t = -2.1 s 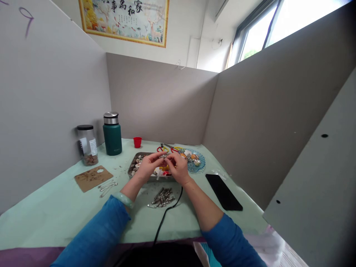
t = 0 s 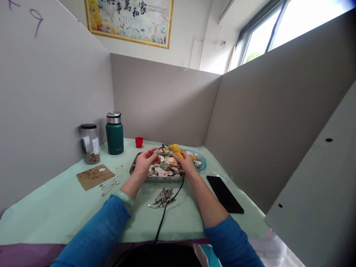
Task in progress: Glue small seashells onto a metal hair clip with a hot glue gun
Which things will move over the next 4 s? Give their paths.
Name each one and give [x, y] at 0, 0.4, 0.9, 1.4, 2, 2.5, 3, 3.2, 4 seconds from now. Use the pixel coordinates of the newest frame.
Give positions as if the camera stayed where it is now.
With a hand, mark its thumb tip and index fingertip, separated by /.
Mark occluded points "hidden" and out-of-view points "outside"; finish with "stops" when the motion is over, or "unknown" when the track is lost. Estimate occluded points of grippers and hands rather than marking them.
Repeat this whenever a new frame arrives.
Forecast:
metal hair clip with small shells: [156, 152] [152, 152] [147, 149] [153, 153] stops
yellow hot glue gun: [176, 151] [183, 146] [189, 148] [181, 148] [177, 152] [173, 155] stops
left hand: [160, 154]/[158, 148] [156, 152]/[153, 148] [151, 149]/[148, 145] [159, 154]/[156, 150] [157, 152]/[155, 148] [156, 151]/[154, 146] stops
right hand: [174, 154]/[175, 155] [186, 147]/[180, 152] [190, 146]/[183, 150] [182, 149]/[176, 154] [175, 156]/[171, 162] [171, 160]/[170, 168] stops

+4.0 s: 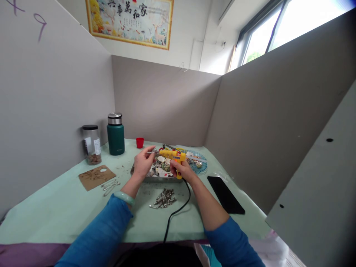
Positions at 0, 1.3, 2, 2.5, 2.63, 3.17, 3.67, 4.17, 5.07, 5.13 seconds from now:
metal hair clip with small shells: [152, 152] [152, 153] [152, 152] [152, 152] [152, 152] [152, 152] [152, 152] [153, 152] [166, 158] [167, 158]
yellow hot glue gun: [174, 156] [173, 156] [173, 156] [174, 156] [174, 156] [174, 156] [175, 156] [173, 161] [169, 170] [169, 170]
left hand: [155, 153]/[154, 146] [155, 153]/[155, 147] [154, 154]/[155, 147] [154, 153]/[154, 146] [154, 153]/[155, 146] [153, 154]/[155, 147] [154, 153]/[155, 147] [157, 151]/[155, 146] [168, 161]/[164, 158] [168, 161]/[165, 158]

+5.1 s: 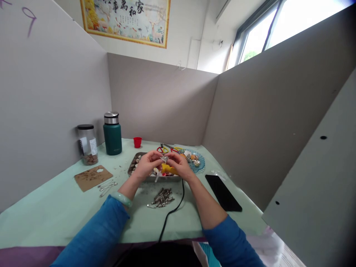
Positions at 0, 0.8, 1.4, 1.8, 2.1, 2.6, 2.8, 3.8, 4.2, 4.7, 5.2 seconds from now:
metal hair clip with small shells: [165, 157] [165, 157] [165, 158] [166, 158] [167, 158] [165, 159] [165, 159] [165, 159] [167, 157] [168, 161] [170, 171]
left hand: [165, 160]/[162, 157] [164, 158]/[161, 158] [163, 159]/[160, 158] [163, 159]/[160, 158] [162, 159]/[159, 159] [159, 160]/[160, 160] [159, 160]/[160, 160] [159, 161]/[160, 161] [159, 160]/[161, 161] stops
right hand: [167, 160]/[165, 157] [168, 160]/[167, 157] [167, 162]/[169, 159] [167, 161]/[169, 158] [167, 160]/[168, 156] [166, 161]/[166, 158] [166, 162]/[166, 158] [165, 162]/[166, 159] [169, 159]/[169, 155] [168, 163]/[168, 161] [170, 175]/[167, 174]

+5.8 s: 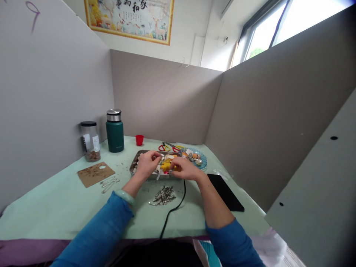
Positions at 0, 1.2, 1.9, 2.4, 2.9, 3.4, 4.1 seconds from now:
metal hair clip with small shells: [171, 170] [171, 157] [170, 157] [169, 159] stops
left hand: [160, 157]/[160, 157] [166, 160]/[167, 160] [168, 160]/[166, 165] [167, 160]/[165, 165] [167, 160]/[164, 165] [166, 160]/[163, 164] [164, 162]/[162, 164]
right hand: [175, 173]/[173, 171] [174, 157]/[173, 153] [174, 159]/[172, 154] [172, 160]/[170, 156] [171, 161]/[169, 157] [170, 161]/[168, 157] [169, 162]/[167, 160]

